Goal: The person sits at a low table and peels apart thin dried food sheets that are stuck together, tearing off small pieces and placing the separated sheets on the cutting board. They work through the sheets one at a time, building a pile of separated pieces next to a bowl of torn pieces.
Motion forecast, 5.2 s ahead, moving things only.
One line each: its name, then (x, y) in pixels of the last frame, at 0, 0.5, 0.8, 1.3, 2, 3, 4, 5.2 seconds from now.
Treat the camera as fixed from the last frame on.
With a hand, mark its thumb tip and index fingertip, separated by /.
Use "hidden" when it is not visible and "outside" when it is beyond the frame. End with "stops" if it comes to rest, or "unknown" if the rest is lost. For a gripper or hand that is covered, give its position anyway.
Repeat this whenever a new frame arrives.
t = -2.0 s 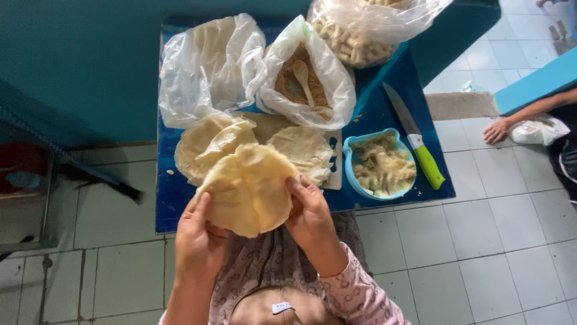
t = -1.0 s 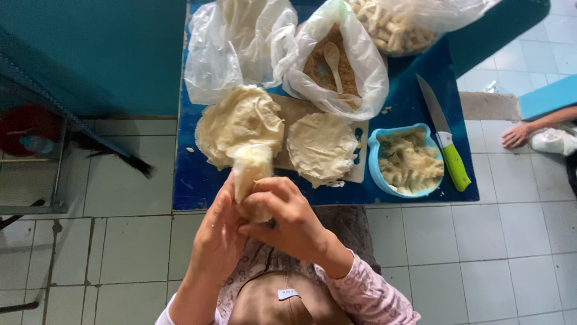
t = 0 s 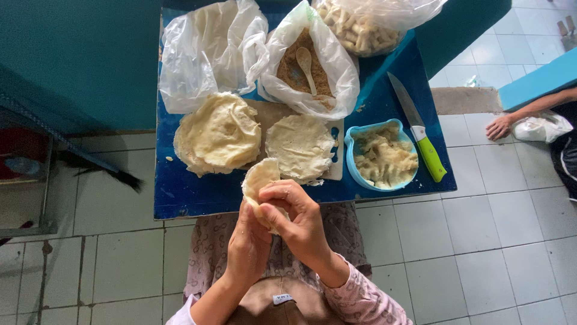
thin round pale food sheet: (261, 185) (264, 190) (263, 201) (246, 194) (218, 193) (266, 225) (294, 150) (298, 145)
left hand: (245, 207)/(263, 188) (251, 205)/(267, 187) (252, 205)/(252, 191) (229, 203)/(236, 199) (131, 210)/(146, 203) (260, 211)/(275, 203) (272, 147)/(266, 144) (268, 151)/(263, 151)
right hand: (264, 207)/(262, 196) (268, 205)/(267, 207) (272, 201)/(268, 203) (277, 190)/(269, 187) (308, 180)/(298, 178) (296, 205)/(288, 197) (313, 136)/(320, 125) (293, 183)/(294, 176)

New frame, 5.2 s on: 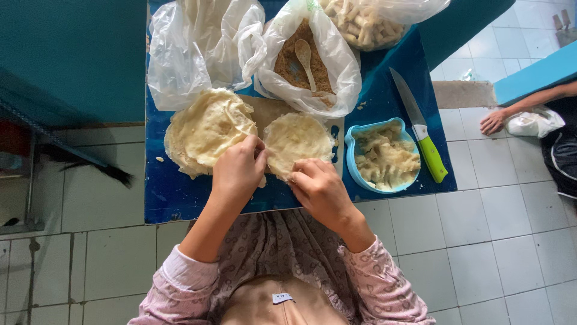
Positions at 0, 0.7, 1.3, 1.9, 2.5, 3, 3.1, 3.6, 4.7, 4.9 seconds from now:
thin round pale food sheet: (297, 144) (309, 189) (311, 220) (301, 148) (296, 143) (271, 146) (268, 141) (291, 148) stops
thin round pale food sheet: hidden hidden hidden hidden hidden hidden hidden (208, 114) (305, 105) (368, 83)
thin round pale food sheet: (211, 128) (211, 128) (211, 128) (211, 128) (211, 128) (211, 128) (211, 128) (207, 114) (224, 125) (210, 128)
left hand: (265, 150)/(260, 150) (273, 184)/(274, 153) (285, 201)/(295, 200) (277, 134)/(272, 132) (285, 155)/(282, 138) (308, 186)/(294, 150) (308, 185)/(294, 150) (285, 181)/(278, 159) (202, 125)/(195, 119) (204, 133)/(177, 111)
right hand: (291, 184)/(292, 176) (314, 173)/(314, 168) (318, 190)/(308, 169) (310, 120)/(311, 117) (306, 130)/(305, 119) (286, 132)/(275, 115) (282, 126)/(273, 110) (226, 120)/(228, 118) (354, 98)/(344, 89) (382, 101)/(373, 96)

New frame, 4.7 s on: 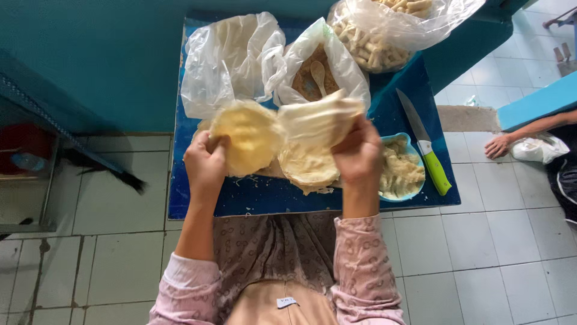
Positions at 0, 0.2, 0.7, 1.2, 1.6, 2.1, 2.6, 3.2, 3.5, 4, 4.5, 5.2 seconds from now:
thin round pale food sheet: (319, 121) (379, 103) (291, 187) (313, 155) (307, 156) (315, 154) (314, 151) (314, 147) (314, 146) (314, 148) (306, 148) (306, 148)
thin round pale food sheet: (243, 136) (233, 138) stops
left hand: (224, 135)/(218, 130) (227, 142)/(206, 121) (271, 177)/(292, 169) (288, 155)/(288, 150) (285, 151)/(278, 146) (296, 159)/(298, 157) (301, 164)/(296, 155) (304, 162)/(297, 152) (303, 161)/(297, 152) (301, 158)/(298, 151) (221, 184)/(224, 175) (212, 162)/(226, 141)
right hand: (364, 117)/(355, 108) (390, 118)/(382, 114) (321, 178)/(316, 169) (334, 144)/(335, 143) (325, 149)/(335, 131) (318, 182)/(314, 174) (315, 170)/(319, 169) (309, 169)/(310, 165) (305, 173)/(308, 168) (309, 190)/(307, 184) (235, 153)/(236, 150) (234, 159)/(235, 154)

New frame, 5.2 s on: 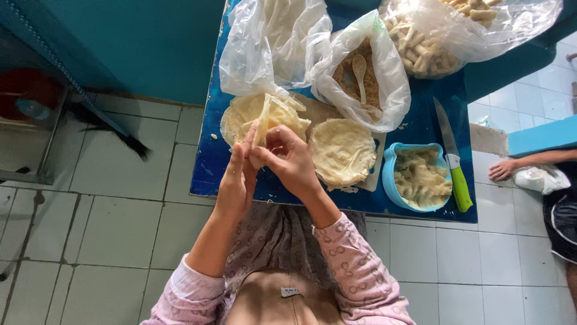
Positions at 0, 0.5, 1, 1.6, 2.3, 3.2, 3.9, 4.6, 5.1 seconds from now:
thin round pale food sheet: (262, 122) (261, 135) (376, 146) (308, 184) (343, 178) (337, 157) (342, 154) (332, 148) (339, 153)
thin round pale food sheet: (262, 122) (261, 135) (244, 137) (242, 142) (242, 142) (242, 142) (242, 142) (242, 142) (238, 132)
left hand: (242, 148)/(255, 128) (222, 140)/(234, 128) (217, 111)/(223, 102) (293, 164)/(314, 158) (325, 165)/(322, 162) (321, 155)/(322, 143) (314, 158)/(318, 150) (340, 178)/(326, 137) (239, 159)/(240, 144)
right hand: (262, 148)/(263, 143) (306, 130)/(305, 130) (423, 152)/(417, 146) (324, 217)/(334, 202) (370, 155)/(365, 154) (349, 156)/(353, 153) (343, 187)/(341, 180) (338, 134)/(340, 126) (250, 159)/(255, 156)

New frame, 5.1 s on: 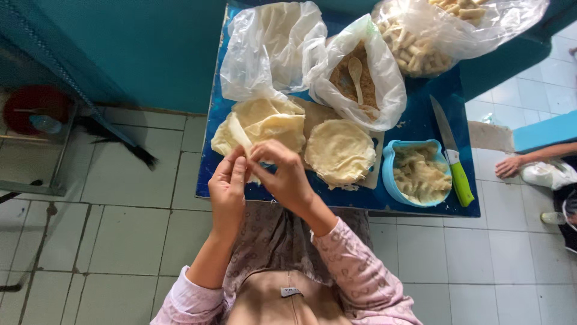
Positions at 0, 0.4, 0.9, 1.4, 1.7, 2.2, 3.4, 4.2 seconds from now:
thin round pale food sheet: (240, 135) (262, 163) (266, 170) (283, 182) (291, 182) (283, 170) (277, 173) (271, 171)
thin round pale food sheet: (240, 135) (262, 163) (265, 170) (281, 181) (290, 181) (281, 170) (275, 173) (269, 172)
left hand: (242, 162)/(242, 147) (254, 174)/(259, 165) (260, 176)/(261, 169) (271, 173)/(272, 168) (289, 180)/(281, 163) (279, 178)/(268, 159) (260, 180)/(264, 168) (270, 191)/(277, 181)
right hand: (252, 161)/(257, 157) (273, 167)/(270, 167) (273, 177)/(272, 169) (292, 169)/(290, 165) (306, 170)/(302, 166) (291, 185)/(288, 177) (296, 178)/(291, 173) (284, 188)/(285, 180)

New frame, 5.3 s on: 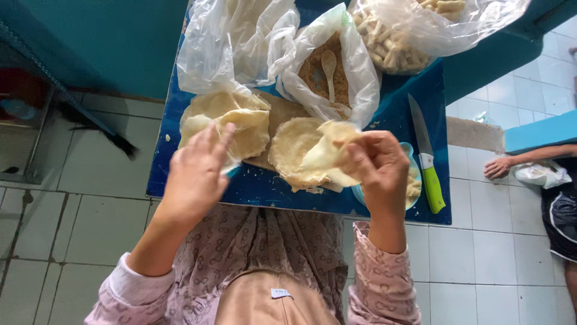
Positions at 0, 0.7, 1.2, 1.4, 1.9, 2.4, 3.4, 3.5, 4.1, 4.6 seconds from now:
thin round pale food sheet: (332, 153) (308, 209) (320, 159) (318, 156) (308, 142) (307, 148) stops
thin round pale food sheet: (200, 134) (207, 146) (207, 146) (207, 146) (207, 146) (207, 146) (311, 108) (310, 110) (307, 149) (331, 106)
left hand: (229, 174)/(228, 124) (280, 200)/(287, 193) (289, 144)/(290, 140) (289, 138)/(287, 133) (310, 164)/(300, 131) (292, 180)/(291, 159) (290, 126)/(293, 120) (294, 138)/(296, 135) (278, 169)/(285, 162) (304, 101)/(305, 98)
right hand: (354, 147)/(356, 143) (325, 204)/(323, 196) (327, 138)/(328, 135) (325, 135)/(327, 132) (318, 141)/(315, 125) (284, 141)/(279, 131) (332, 122)/(331, 115) (328, 143)/(327, 138) (318, 177)/(319, 173) (355, 110)/(353, 104)

